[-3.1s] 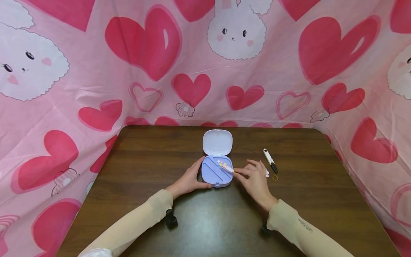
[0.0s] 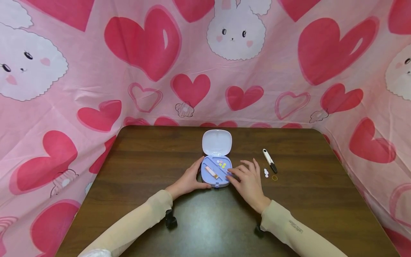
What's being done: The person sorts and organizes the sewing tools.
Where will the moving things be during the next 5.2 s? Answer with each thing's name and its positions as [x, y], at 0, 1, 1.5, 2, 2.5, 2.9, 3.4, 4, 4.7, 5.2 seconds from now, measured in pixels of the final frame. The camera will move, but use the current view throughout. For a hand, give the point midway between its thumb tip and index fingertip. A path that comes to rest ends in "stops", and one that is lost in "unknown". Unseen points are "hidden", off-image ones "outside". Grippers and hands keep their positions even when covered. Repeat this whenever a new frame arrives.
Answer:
gold ring thimble: [274, 178] hidden hidden [275, 178] [275, 177] [275, 177] [274, 176] [270, 175] [261, 174] [252, 174]
right hand: [227, 177] [264, 176] [276, 177] [277, 179] [276, 179] [277, 179] [277, 178] [272, 177] [263, 177] [253, 177]

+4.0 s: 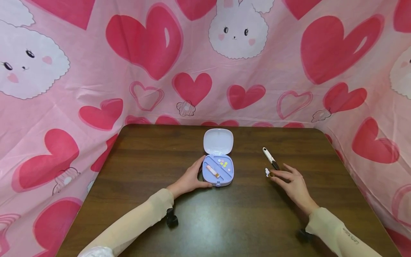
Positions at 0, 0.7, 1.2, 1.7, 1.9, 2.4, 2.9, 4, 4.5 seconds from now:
gold ring thimble: [271, 175] [262, 174] [253, 174] [244, 174] [241, 173] [231, 173] [223, 173] [210, 175] [209, 176]
right hand: [274, 176] [264, 177] [255, 176] [246, 176] [242, 176] [232, 176] [223, 176] [210, 178] [210, 177]

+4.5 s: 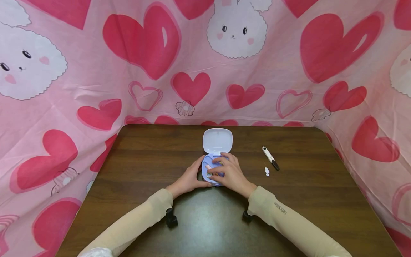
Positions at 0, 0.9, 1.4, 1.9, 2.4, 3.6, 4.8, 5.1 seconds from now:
right hand: [209, 177] [210, 174] [225, 170] [243, 170] [259, 170] [273, 177] stops

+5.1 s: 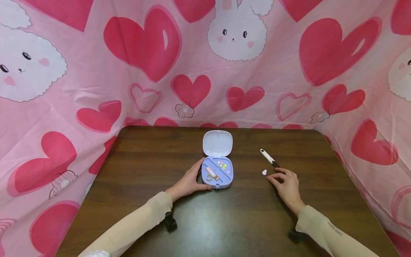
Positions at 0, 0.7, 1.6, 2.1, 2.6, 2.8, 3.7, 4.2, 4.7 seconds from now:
small white button: [266, 176] [267, 177] [257, 171] [248, 168] [241, 168] [237, 168] [229, 167] stops
right hand: [270, 179] [271, 179] [261, 172] [251, 170] [244, 169] [240, 169] [229, 169] stops

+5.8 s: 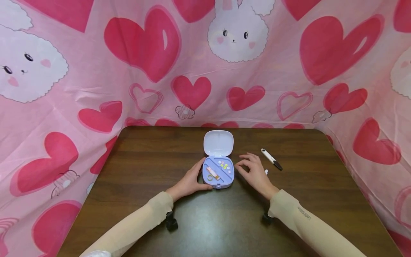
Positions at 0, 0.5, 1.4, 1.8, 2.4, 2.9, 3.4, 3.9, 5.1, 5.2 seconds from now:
bunch of small white buttons: [266, 171] [266, 171] [266, 171] [265, 172] [266, 170] [264, 171] [264, 170] [264, 170] [250, 165] [248, 165]
right hand: [237, 169] [249, 170] [268, 175] [269, 174] [268, 173] [267, 173] [267, 173] [269, 171] [253, 167] [251, 167]

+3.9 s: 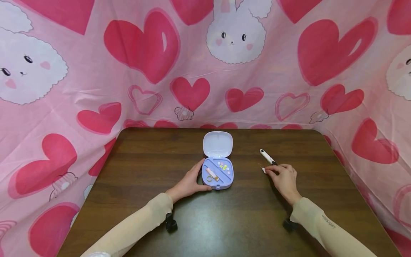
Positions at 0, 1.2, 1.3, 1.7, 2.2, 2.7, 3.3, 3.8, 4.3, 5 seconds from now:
bunch of small white buttons: [263, 170] [249, 165] [247, 165] [240, 165] [233, 167] [229, 167] stops
right hand: [268, 172] [252, 167] [250, 167] [243, 167] [235, 168] [229, 168] [227, 169] [227, 169] [230, 168] [242, 168]

